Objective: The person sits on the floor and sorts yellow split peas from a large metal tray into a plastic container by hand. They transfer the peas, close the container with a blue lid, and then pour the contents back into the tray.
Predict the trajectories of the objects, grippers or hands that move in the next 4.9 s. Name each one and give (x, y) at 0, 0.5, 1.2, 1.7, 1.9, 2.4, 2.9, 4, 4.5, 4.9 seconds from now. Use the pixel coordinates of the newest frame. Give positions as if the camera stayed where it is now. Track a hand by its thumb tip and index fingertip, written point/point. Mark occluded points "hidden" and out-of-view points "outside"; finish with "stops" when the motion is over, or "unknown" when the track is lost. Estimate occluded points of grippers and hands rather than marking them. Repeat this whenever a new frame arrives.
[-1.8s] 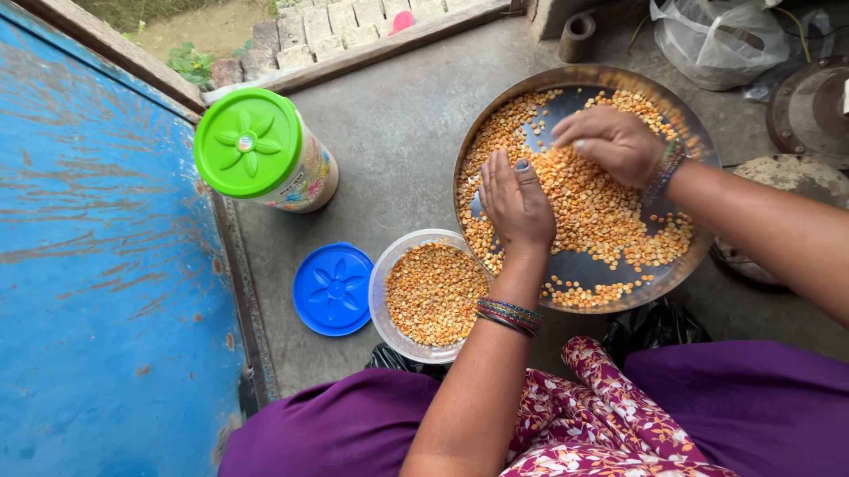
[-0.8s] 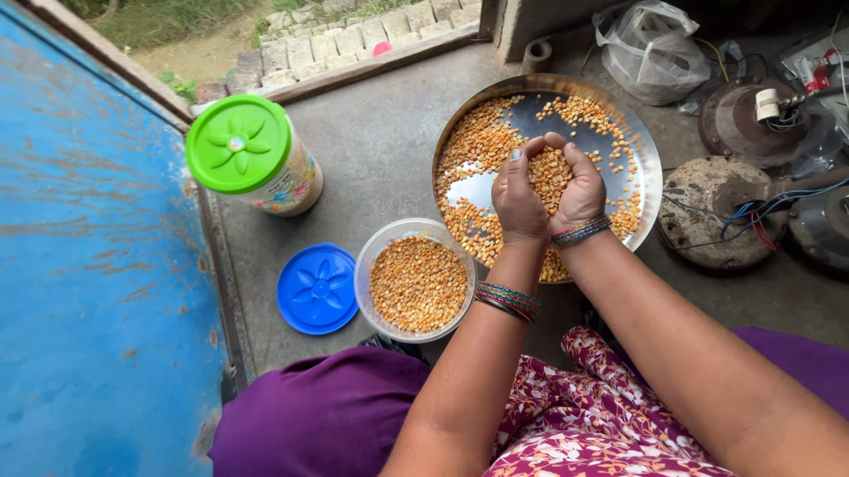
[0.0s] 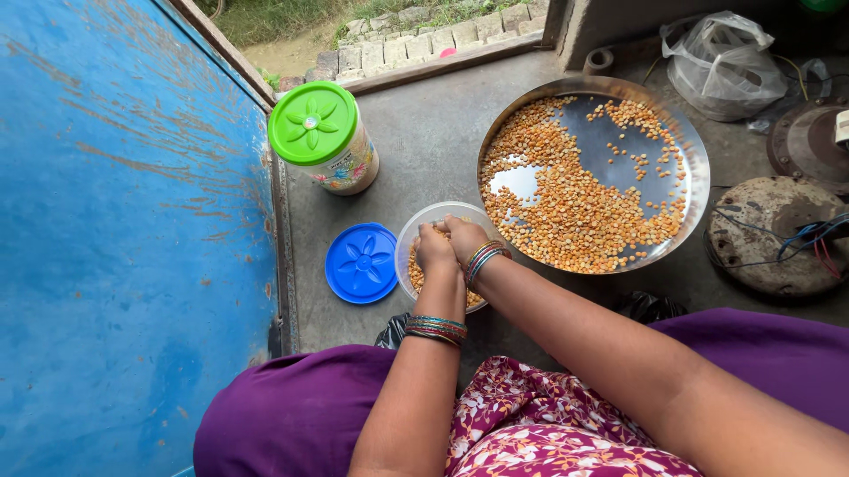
yellow split peas: (440, 241) (582, 198) (571, 199) (552, 204) (561, 208) (569, 204) (568, 180) (584, 155) (581, 166) (479, 199)
left hand: (420, 224)/(442, 225) (457, 171)/(455, 164) (492, 175)/(472, 157) (487, 173)/(476, 148) (491, 171)/(484, 150) (493, 184)/(491, 155) (490, 181)/(487, 151) (572, 143)/(582, 134) (543, 143)/(576, 131) (432, 187)/(465, 173)
right hand: (448, 215)/(429, 227) (474, 176)/(468, 181) (602, 118)/(623, 96) (510, 159)/(511, 153) (512, 168)/(510, 152) (566, 230)/(552, 208) (552, 206)/(544, 187) (592, 140)/(578, 135) (613, 134)/(594, 136) (495, 165)/(486, 169)

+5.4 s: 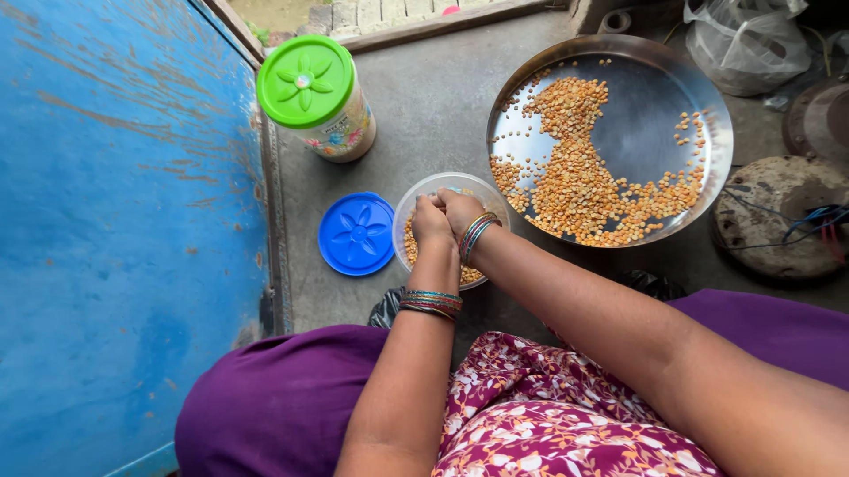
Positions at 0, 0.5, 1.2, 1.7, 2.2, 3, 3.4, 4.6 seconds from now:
large round steel tray: (609, 140) (609, 140) (650, 141) (640, 142) (646, 138) stops
yellow split peas: (442, 212) (665, 185) (613, 181) (608, 183) (607, 179) (598, 142) (616, 122) (598, 104)
left hand: (419, 195)/(448, 194) (575, 91)/(586, 76) (553, 137)/(555, 126) (536, 142)/(542, 126) (537, 139)/(544, 123) (535, 136)/(541, 120) (535, 135)/(539, 118) (596, 117)/(565, 102)
right hand: (440, 189)/(420, 202) (605, 90)/(587, 95) (704, 187)/(697, 171) (704, 167)/(698, 153) (670, 240)/(662, 244) (623, 171)/(593, 174) (581, 162)/(542, 166) (602, 135)/(620, 78)

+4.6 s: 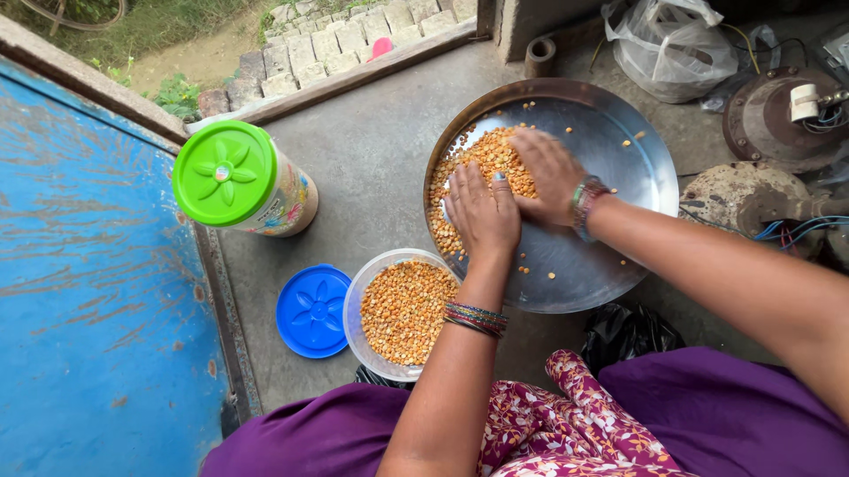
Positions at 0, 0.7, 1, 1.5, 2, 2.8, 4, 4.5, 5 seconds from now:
yellow split peas: (497, 166) (537, 186) (517, 201) (385, 283) (500, 206) (501, 188) (499, 187) (498, 185) (412, 288)
left hand: (499, 179)/(469, 164) (498, 168)/(525, 153) (468, 194)/(499, 172) (357, 274)/(378, 267) (383, 241)/(401, 237) (453, 188)/(426, 169) (442, 181)/(433, 161) (409, 183)/(429, 168) (343, 209)/(360, 201)
right hand: (510, 194)/(513, 136) (564, 156)/(544, 157) (543, 171)/(526, 171) (385, 258)/(376, 269) (400, 238)/(389, 260) (504, 268)/(519, 184) (499, 148)/(501, 146) (511, 154)/(501, 158) (415, 267)/(404, 269)

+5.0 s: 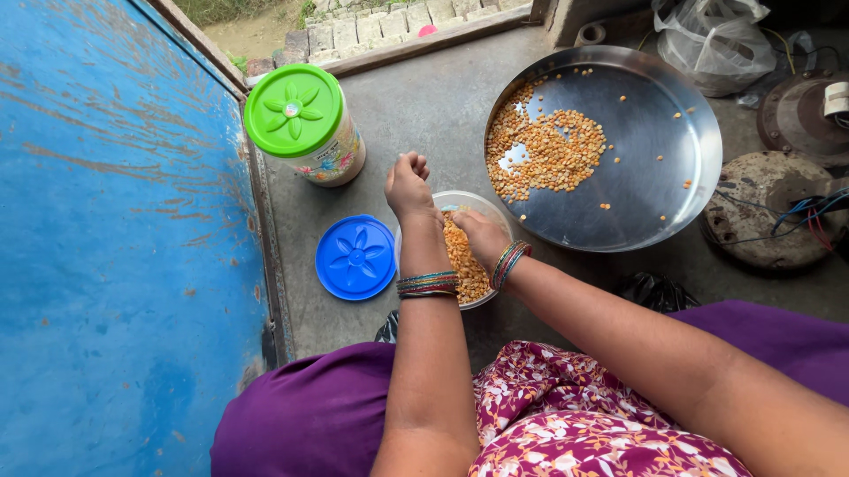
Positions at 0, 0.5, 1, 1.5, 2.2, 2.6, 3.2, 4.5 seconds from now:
yellow split peas: (456, 236) (570, 141) (554, 131) (567, 115) (586, 99) (592, 112) (571, 133) (457, 230)
left hand: (400, 156)/(415, 152) (471, 137)/(481, 142) (494, 123)/(483, 125) (476, 129)/(491, 126) (489, 152)/(491, 139) (489, 151)/(490, 139) (554, 116)/(533, 107) (410, 210)/(438, 205)
right hand: (461, 217)/(449, 220) (523, 146)/(519, 153) (511, 196)/(533, 136) (514, 129)/(520, 111) (534, 160)/(540, 131) (529, 139)/(531, 136) (573, 107)/(572, 90) (460, 196)/(451, 207)

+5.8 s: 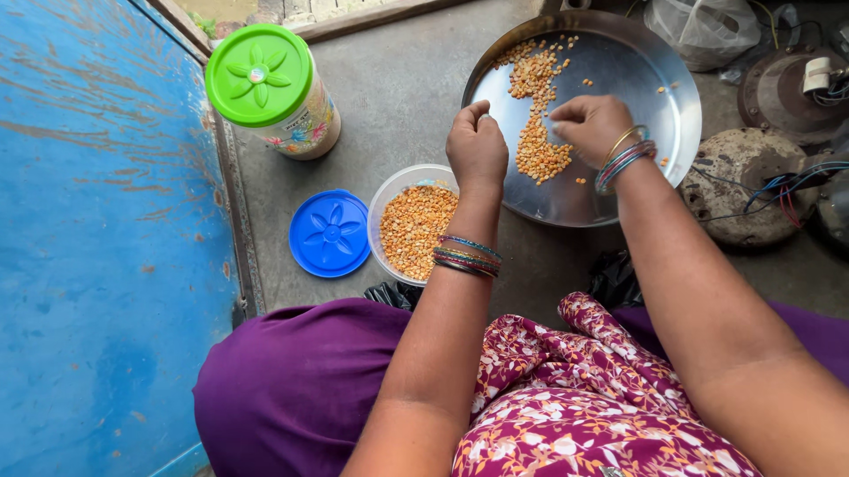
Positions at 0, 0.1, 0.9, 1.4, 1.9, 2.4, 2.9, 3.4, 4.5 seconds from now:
left hand: (484, 118)/(486, 103) (484, 117)/(487, 103) (489, 116)/(492, 100) (500, 114)/(505, 99) (513, 111)/(517, 97) (521, 113)/(524, 96) (525, 111)/(529, 99) (526, 110)/(528, 99) (479, 126)/(486, 107)
right hand: (555, 125)/(553, 114) (546, 135)/(546, 123) (550, 126)/(550, 122) (588, 117)/(587, 109) (604, 108)/(614, 102) (621, 102)/(621, 95) (776, 45)/(781, 47) (699, 60)/(699, 56) (563, 158)/(559, 87)

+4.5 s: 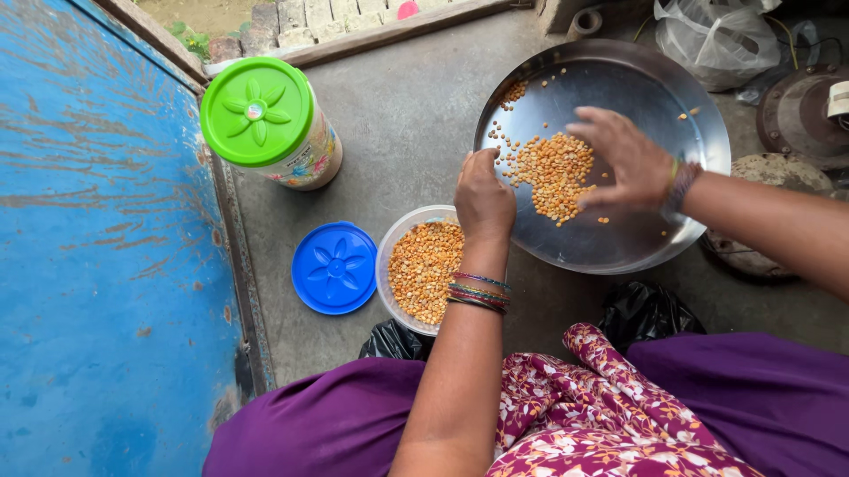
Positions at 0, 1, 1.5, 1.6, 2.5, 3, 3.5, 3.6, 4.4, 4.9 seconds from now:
yellow split peas: (557, 170) (567, 145) (454, 251) (454, 252) (548, 139) (566, 164) (552, 148) (555, 142) (582, 155) (582, 155)
left hand: (488, 171)/(494, 151) (476, 168)/(484, 146) (403, 140)/(404, 117) (406, 139)/(407, 116) (487, 156)/(481, 149) (487, 156)/(481, 147) (484, 158)/(479, 147) (484, 156)/(479, 145) (426, 121)/(428, 113) (454, 128)/(463, 135)
right hand: (577, 204)/(571, 130) (575, 79)/(573, 106) (427, 260)/(430, 243) (424, 267)/(423, 246) (511, 121)/(525, 94) (570, 183)/(582, 126) (523, 156)/(533, 142) (530, 144)/(547, 139) (480, 175)/(479, 193) (511, 166)/(505, 162)

